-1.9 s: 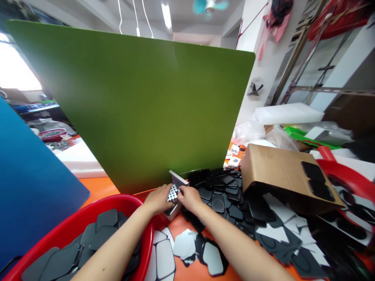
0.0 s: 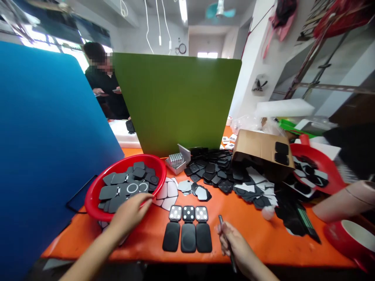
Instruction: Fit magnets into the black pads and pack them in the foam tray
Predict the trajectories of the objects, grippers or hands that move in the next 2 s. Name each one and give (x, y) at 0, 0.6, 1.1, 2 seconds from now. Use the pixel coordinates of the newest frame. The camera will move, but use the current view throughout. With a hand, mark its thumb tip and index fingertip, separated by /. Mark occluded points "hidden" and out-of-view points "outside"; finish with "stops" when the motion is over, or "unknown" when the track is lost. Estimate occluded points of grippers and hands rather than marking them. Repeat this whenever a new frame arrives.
silver rod of stacked magnets: (227, 243) (228, 236) (214, 241) hidden
black hinged pad: (118, 203) (136, 194) (197, 234) (210, 229)
left hand: (151, 201)/(154, 199) (127, 195)/(132, 192) (187, 233)/(193, 229) (207, 253)/(206, 230)
right hand: (224, 220)/(219, 232) (218, 231)/(217, 238) (204, 222)/(203, 227) (205, 239)/(208, 236)

